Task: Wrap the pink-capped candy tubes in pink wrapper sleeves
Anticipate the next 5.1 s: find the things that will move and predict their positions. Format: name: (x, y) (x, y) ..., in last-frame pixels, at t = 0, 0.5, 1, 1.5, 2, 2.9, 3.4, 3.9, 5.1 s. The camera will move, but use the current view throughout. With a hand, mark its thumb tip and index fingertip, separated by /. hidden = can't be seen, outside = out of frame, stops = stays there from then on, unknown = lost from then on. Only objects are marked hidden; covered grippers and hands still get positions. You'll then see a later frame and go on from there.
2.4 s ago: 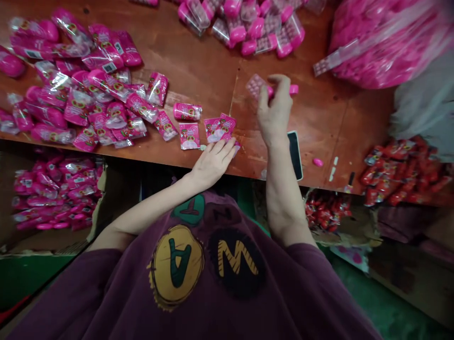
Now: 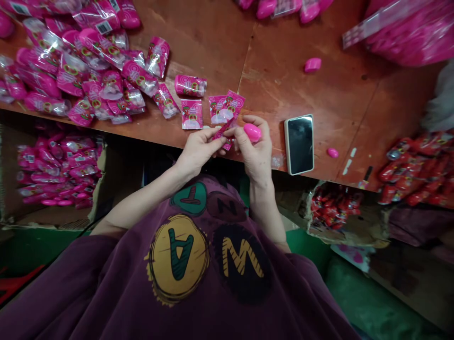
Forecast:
pink-capped candy tube: (250, 134) (251, 135) (249, 137) (250, 139) (249, 141) (236, 143) (231, 145) (237, 141) (229, 144)
pink wrapper sleeve: (227, 127) (226, 128) (224, 138) (223, 133) (224, 143) (219, 130) (221, 126) stops
left hand: (228, 138)/(231, 136) (228, 129)/(224, 136) (222, 142)/(223, 139) (228, 137)/(216, 149) (231, 136)/(221, 148) (221, 123)/(216, 141) (221, 125)/(217, 140) (218, 124)/(214, 137) (228, 131)/(222, 140)
right hand: (239, 127)/(243, 118) (231, 131)/(238, 124) (233, 134)/(233, 126) (231, 136)/(238, 128) (233, 135)/(237, 130) (236, 142)/(236, 137) (226, 147)/(234, 132) (240, 149)/(241, 133) (226, 153)/(239, 135)

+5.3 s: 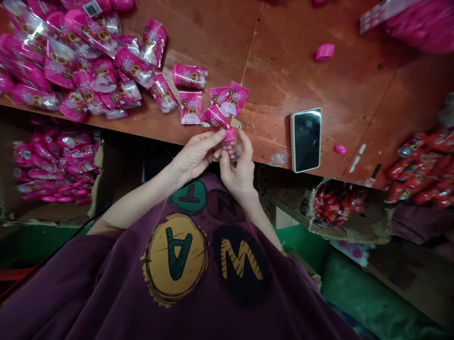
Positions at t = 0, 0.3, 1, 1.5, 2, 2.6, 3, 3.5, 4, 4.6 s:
pink-capped candy tube: (229, 144) (230, 142) (249, 136) (258, 132) (246, 135) (253, 141) (250, 137) (249, 139) (251, 141) (247, 137)
pink wrapper sleeve: (218, 119) (220, 120) (202, 126) (218, 133) (224, 136) (218, 132) (226, 137) (227, 141) stops
left hand: (229, 126)/(226, 140) (229, 126)/(225, 144) (226, 121)/(232, 129) (228, 149)/(239, 139) (238, 143)/(234, 145) (223, 121)/(221, 136) (231, 129)/(226, 140) (232, 137)/(225, 149) (225, 126)/(220, 135) (230, 130)/(226, 144)
right hand: (222, 152)/(236, 130) (226, 147)/(233, 127) (240, 146)/(243, 135) (245, 136)/(254, 123) (233, 138)/(242, 125) (246, 144)/(250, 137) (234, 139)/(250, 123) (235, 140)/(249, 125) (238, 142)/(248, 130) (236, 140)/(244, 126)

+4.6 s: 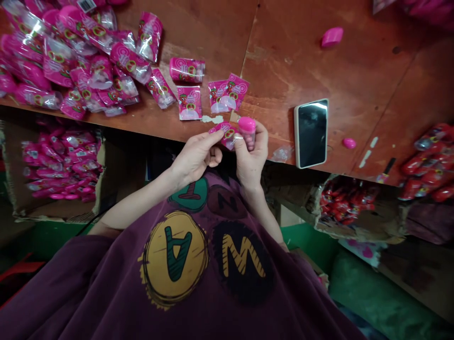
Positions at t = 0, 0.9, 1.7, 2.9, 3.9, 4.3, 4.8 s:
pink-capped candy tube: (247, 131) (242, 136) (228, 144) (217, 129) (134, 69) (90, 37) (90, 37)
pink wrapper sleeve: (226, 135) (219, 125) (214, 124) (216, 126) (133, 67) (90, 37) (90, 37)
left hand: (229, 123)/(225, 138) (220, 116)/(215, 131) (232, 126)/(224, 141) (226, 129)/(217, 148) (179, 78)/(178, 65) (237, 89)/(232, 103) (245, 85)/(227, 102)
right hand: (236, 134)/(244, 120) (244, 138)/(240, 141) (224, 146)/(232, 130) (221, 141)/(225, 129) (246, 83)/(246, 87) (248, 86)/(250, 87) (255, 85)/(261, 75)

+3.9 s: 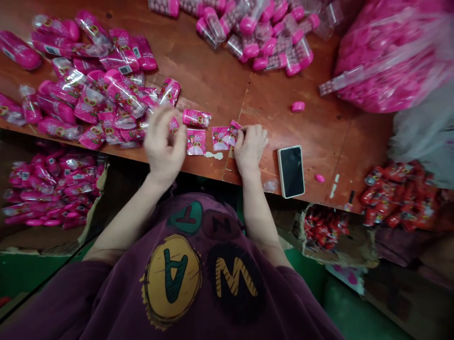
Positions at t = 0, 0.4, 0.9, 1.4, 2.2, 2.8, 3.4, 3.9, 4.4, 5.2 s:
pink-capped candy tube: (157, 120) (126, 96) stops
pink wrapper sleeve: (157, 119) (126, 96) stops
pink wrapper sleeve: (236, 131) (240, 134) (240, 135) (233, 133) (226, 103) (226, 164) (218, 153) (210, 136) (212, 135) (219, 139)
pink-capped candy tube: hidden hidden hidden hidden hidden hidden hidden (252, 103) (244, 115) (230, 160)
bunch of pink-capped candy tubes: (278, 47) (278, 47) (278, 47) (278, 47) (278, 47) (270, 47) (239, 78) (237, 70) stops
left hand: (193, 128)/(193, 119) (236, 138)/(231, 146) (242, 137)/(228, 147) (245, 130)/(232, 144) (235, 98)/(225, 111) (219, 167)/(233, 157) (217, 156)/(216, 165) (215, 135)/(204, 147) (210, 132)/(201, 144) (219, 136)/(216, 153)
right hand: (240, 130)/(239, 131) (244, 137)/(245, 136) (248, 136)/(252, 128) (241, 134)/(243, 125) (241, 92)/(231, 90) (294, 17)/(300, 12) (278, 49)/(271, 50) (252, 107)/(244, 102) (241, 119)/(245, 107) (228, 162)/(230, 149)

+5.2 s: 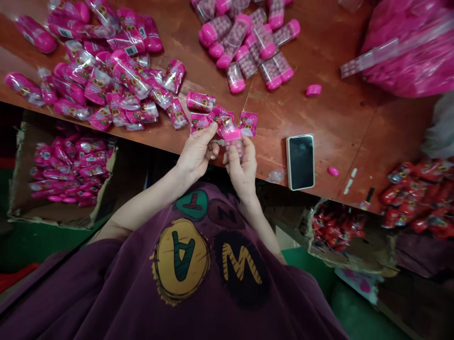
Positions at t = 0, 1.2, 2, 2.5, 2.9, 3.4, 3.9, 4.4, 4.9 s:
pink-capped candy tube: (233, 144) (222, 133) hidden hidden hidden hidden hidden hidden hidden
pink-capped candy tube: (236, 77) (236, 77) (238, 78) (239, 139) (271, 147) (262, 177) (255, 170) (249, 156) (249, 156)
pink wrapper sleeve: (248, 124) (248, 124) (248, 124) (248, 124) (248, 124) (232, 158) (237, 161) (229, 153) (229, 153)
left hand: (222, 117)/(219, 136) (229, 134)/(220, 153) (225, 136)/(227, 141) (237, 137)/(235, 136) (239, 141)/(244, 135) (226, 173)/(231, 170) (229, 182)/(229, 170) (238, 149)/(225, 159) (240, 145)/(224, 158)
right hand: (230, 145)/(234, 133) (219, 144)/(221, 129) (234, 81)/(240, 74) (244, 135)/(244, 125) (272, 129)/(272, 135) (250, 173)/(257, 166) (239, 165)/(247, 157) (236, 151)/(241, 143) (237, 147)/(241, 143)

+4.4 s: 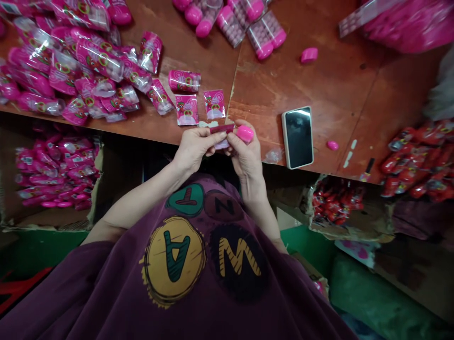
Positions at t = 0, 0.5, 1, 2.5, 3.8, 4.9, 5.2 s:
pink-capped candy tube: (243, 136) (243, 136) (249, 136) (227, 140) (205, 109) hidden hidden
pink wrapper sleeve: (222, 135) (222, 136) (221, 130) (215, 125) (207, 110) hidden hidden
left hand: (231, 129)/(218, 142) (233, 124)/(217, 141) (226, 120)/(216, 137) (235, 133)/(222, 146) (211, 101)/(201, 124) (230, 100)/(216, 122) (225, 81)/(214, 105)
right hand: (229, 132)/(234, 123) (230, 127)/(234, 123) (245, 123)/(240, 125) (222, 145)/(226, 119) (215, 127)/(221, 113) (227, 103)/(231, 100) (228, 92)/(225, 87)

